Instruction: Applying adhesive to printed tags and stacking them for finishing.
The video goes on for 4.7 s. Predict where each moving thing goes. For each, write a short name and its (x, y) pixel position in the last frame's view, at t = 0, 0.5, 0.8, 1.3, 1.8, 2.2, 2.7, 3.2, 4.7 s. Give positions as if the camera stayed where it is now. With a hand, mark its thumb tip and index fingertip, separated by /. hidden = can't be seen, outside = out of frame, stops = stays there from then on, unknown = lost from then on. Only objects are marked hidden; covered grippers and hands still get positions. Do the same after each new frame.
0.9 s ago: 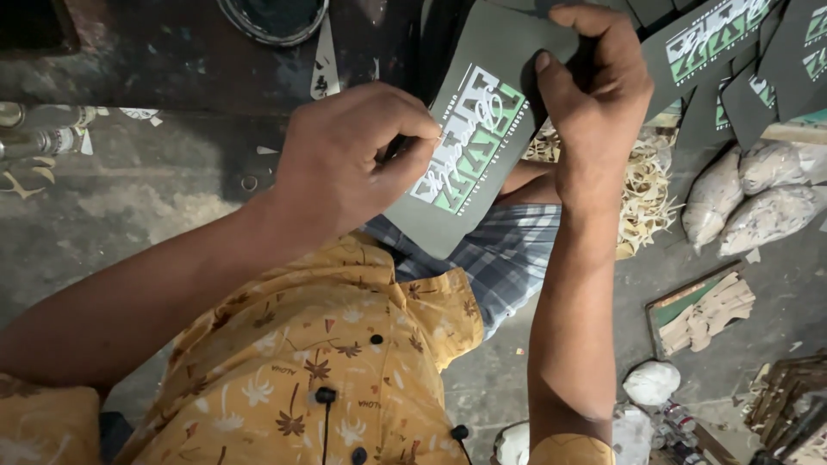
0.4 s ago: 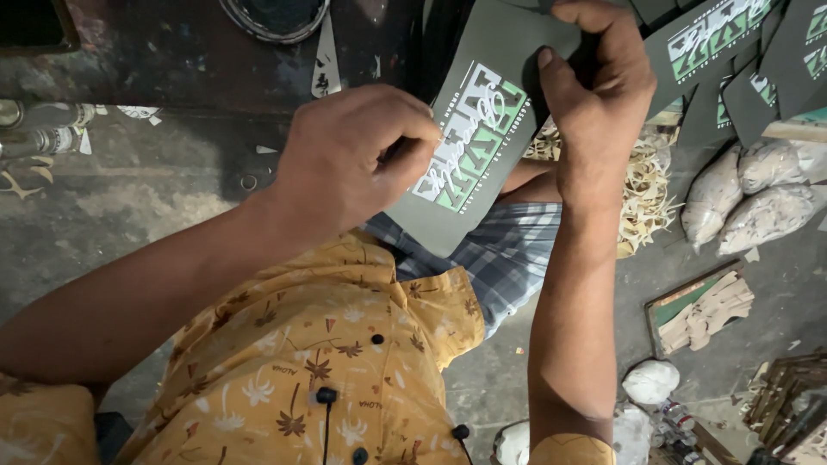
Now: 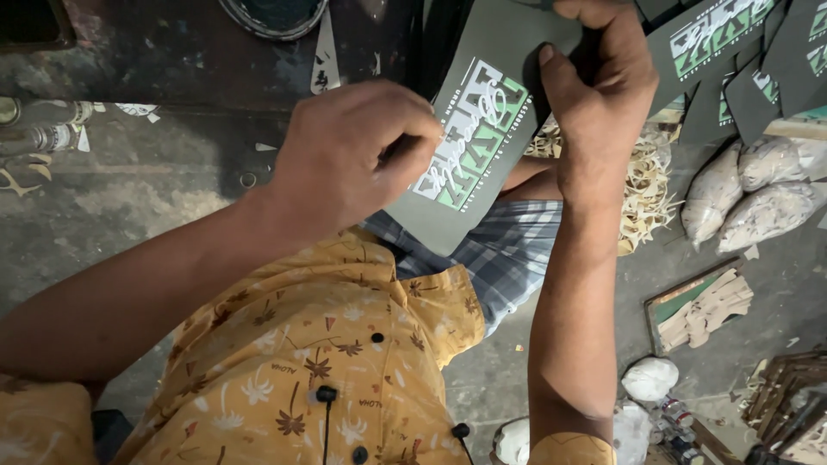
dark gray tag with green and white print: (476, 127) (494, 102) (503, 105) (491, 121) (476, 114) (493, 82) (501, 95) (514, 78) (519, 77)
left hand: (435, 139)/(430, 134) (344, 73)/(340, 68) (236, 1)/outside outside (386, 128)/(379, 116) (425, 131)/(416, 122) (419, 126)/(405, 113) (431, 119)/(425, 110) (443, 119)/(429, 119)
right hand: (549, 58)/(565, 15) (572, 47)/(590, 10) (565, 84)/(581, 51) (545, 108)/(562, 66) (549, 92)/(563, 45) (537, 82)/(561, 33) (507, 121)/(526, 78) (501, 127)/(521, 88) (490, 124)/(511, 90)

